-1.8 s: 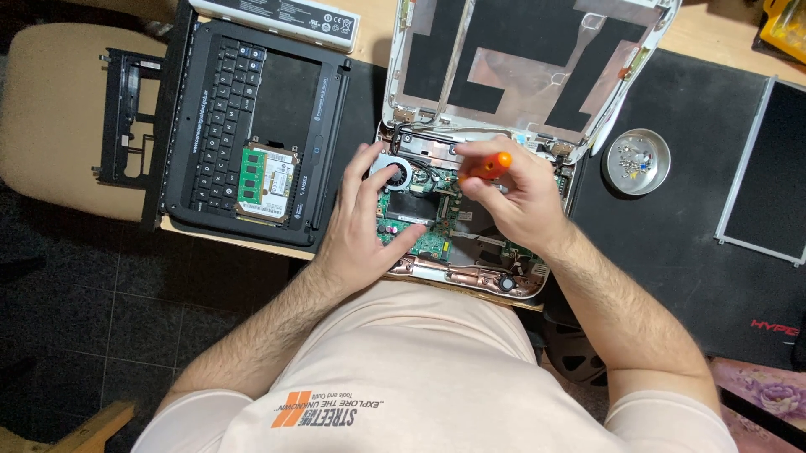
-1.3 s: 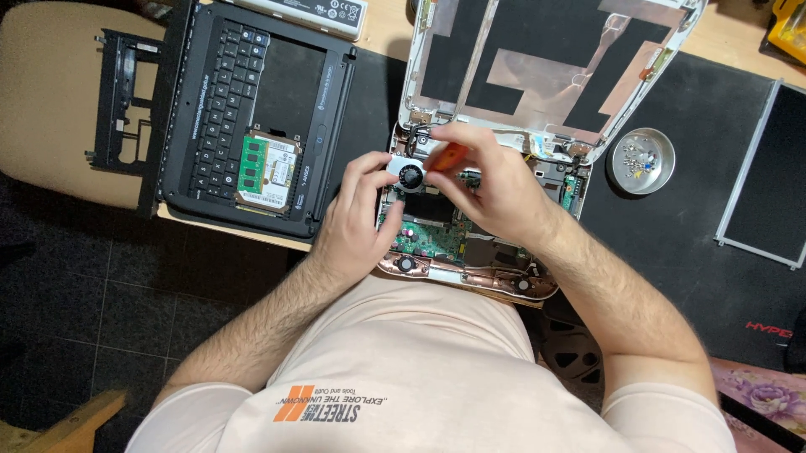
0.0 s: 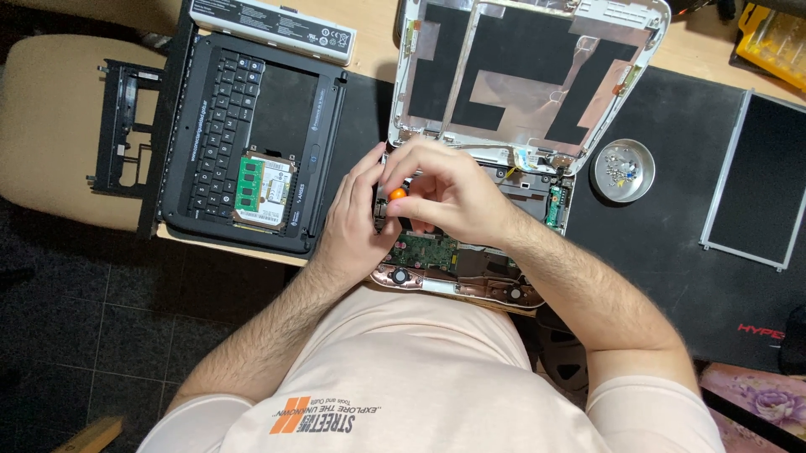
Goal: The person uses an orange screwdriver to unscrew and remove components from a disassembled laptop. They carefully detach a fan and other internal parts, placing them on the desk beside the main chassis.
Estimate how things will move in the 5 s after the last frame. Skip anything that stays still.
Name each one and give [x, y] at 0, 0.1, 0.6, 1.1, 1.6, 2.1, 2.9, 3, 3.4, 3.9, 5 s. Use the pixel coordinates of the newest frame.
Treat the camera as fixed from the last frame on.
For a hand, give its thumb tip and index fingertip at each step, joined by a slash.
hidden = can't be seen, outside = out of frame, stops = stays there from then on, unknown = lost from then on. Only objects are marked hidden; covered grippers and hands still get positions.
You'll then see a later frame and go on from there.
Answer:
orange screwdriver: [397, 198] [393, 199] [399, 186] [398, 193] [409, 186] [396, 190] [395, 144] stops
right hand: [387, 206]/[386, 189] [394, 199]/[376, 198] [404, 175]/[371, 171] [401, 185]/[385, 166] [391, 193]/[393, 174] [393, 188]/[379, 189] [396, 136]/[386, 129] [398, 136]/[389, 129] [409, 135]/[382, 133] [407, 128]/[381, 133] [412, 126]/[377, 128]

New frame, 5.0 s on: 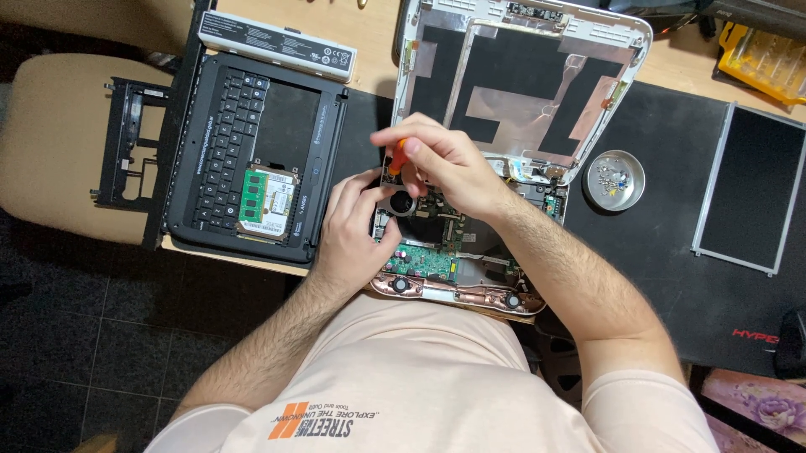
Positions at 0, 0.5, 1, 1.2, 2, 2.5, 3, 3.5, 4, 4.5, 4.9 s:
orange screwdriver: [398, 160] [402, 162] [395, 157] [398, 152] [689, 182] [709, 179] [522, 205] [460, 213] [459, 215] hidden hidden
left hand: [388, 220]/[393, 190] [388, 220]/[392, 193] [386, 219]/[389, 198] [387, 219]/[389, 199] [394, 220]/[397, 199] [420, 199]/[419, 191] [414, 202]/[417, 199] stops
right hand: [410, 139]/[377, 141] [395, 164]/[397, 142] [390, 158]/[379, 144] [395, 151]/[381, 130] [653, 170]/[657, 170] [691, 163]/[684, 168] [502, 204]/[510, 202] [459, 213]/[448, 203] [446, 210]/[444, 202] stops

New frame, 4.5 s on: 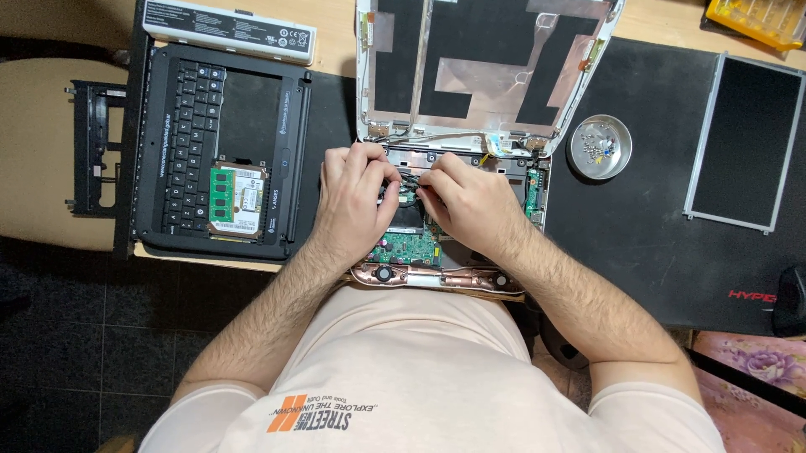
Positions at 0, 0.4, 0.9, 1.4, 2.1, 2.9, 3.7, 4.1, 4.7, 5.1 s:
left hand: [395, 181]/[392, 183] [394, 182]/[393, 182] [393, 183]/[398, 181] [392, 183]/[393, 184] [392, 184]/[395, 186] [394, 180]/[394, 186] [380, 203]/[380, 179] [387, 195]/[365, 170] [387, 196]/[366, 172] [382, 201]/[368, 169]

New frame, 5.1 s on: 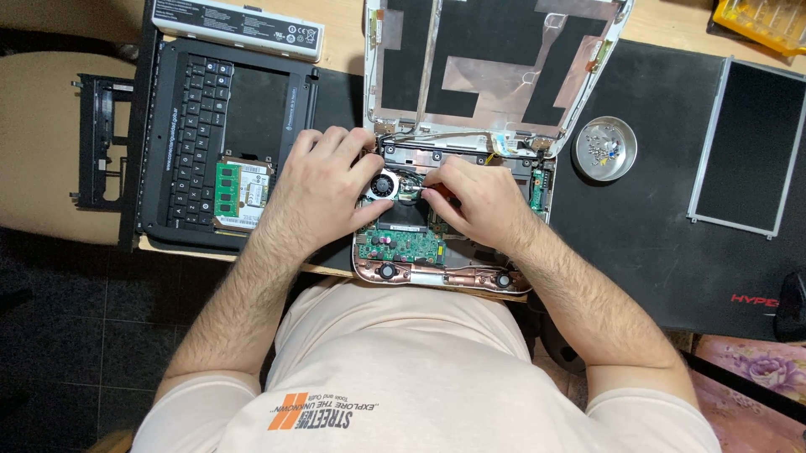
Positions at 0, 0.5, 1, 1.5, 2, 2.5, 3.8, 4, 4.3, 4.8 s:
orange screwdriver: hidden hidden hidden hidden [462, 195] [459, 208] [519, 167] [552, 153] [548, 141] [466, 195]
small silver cooling fan: [382, 185] [381, 186] [384, 185] [386, 181] [423, 206] [391, 219] [186, 197] stops
left hand: [387, 199]/[373, 167] [385, 202]/[372, 171] [392, 192]/[385, 171] [394, 193]/[392, 164] [441, 220]/[430, 186] [391, 235]/[388, 197] [333, 222]/[333, 214] [366, 208]/[378, 198] [351, 211]/[381, 205] [386, 188]/[395, 184]
right hand: [428, 189]/[426, 183] [428, 190]/[426, 183] [428, 191]/[427, 184] [429, 189]/[426, 184] [439, 200]/[438, 191] [440, 220]/[434, 205] [508, 166]/[515, 153] [528, 147]/[537, 132] [525, 149]/[560, 117] [451, 198]/[462, 195]

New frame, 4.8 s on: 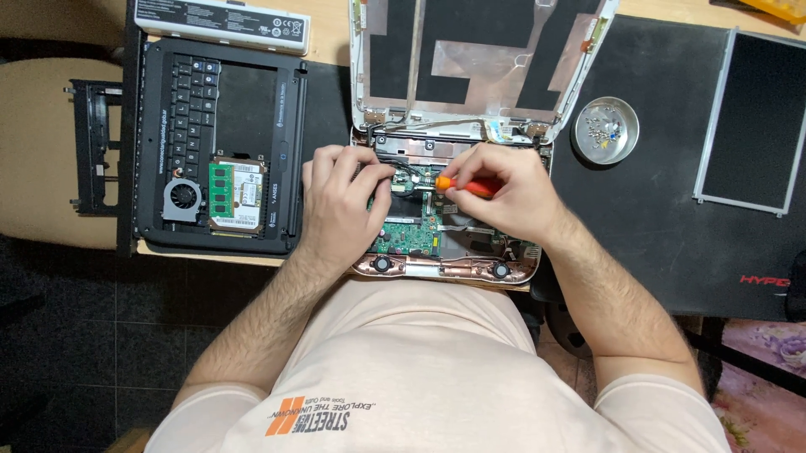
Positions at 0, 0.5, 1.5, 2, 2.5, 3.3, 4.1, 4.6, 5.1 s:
orange screwdriver: [462, 185] [452, 186] [451, 186] [435, 188] [428, 189] hidden hidden hidden hidden
left hand: [381, 181]/[390, 177] [407, 186]/[402, 181] [397, 178]/[392, 178] [388, 181]/[386, 181] [389, 180]/[386, 179] [394, 180]/[391, 179] [394, 179]/[392, 181] [392, 172]/[394, 170] [419, 186]/[417, 181]
right hand: [447, 189]/[458, 186] [446, 186]/[434, 176] [445, 188]/[433, 177] [425, 192]/[424, 182] [424, 188]/[424, 182] [424, 186]/[425, 184] [424, 181]/[423, 181] [427, 183]/[428, 178] [460, 186]/[464, 184]

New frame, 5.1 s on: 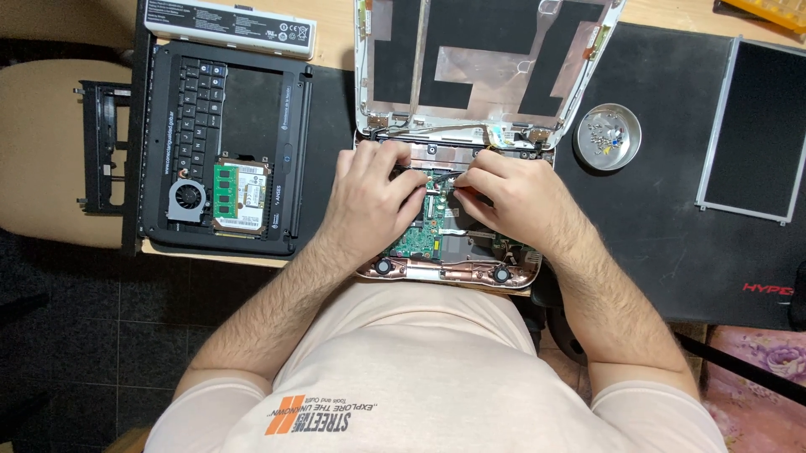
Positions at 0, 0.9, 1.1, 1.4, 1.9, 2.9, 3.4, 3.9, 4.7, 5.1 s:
left hand: [421, 188]/[419, 183] [429, 190]/[427, 186] [430, 189]/[429, 186] [435, 186]/[434, 184] [432, 171]/[436, 167] [417, 219]/[421, 215] [413, 215]/[418, 213] [421, 222]/[415, 219] stops
right hand: [462, 189]/[466, 188] [458, 197]/[462, 195] [455, 199]/[459, 197] [457, 202]/[460, 203] [457, 200]/[462, 198] [444, 235]/[452, 231] [439, 235]/[446, 228] [465, 213]/[449, 193] [453, 209]/[464, 193] [452, 208]/[464, 196]

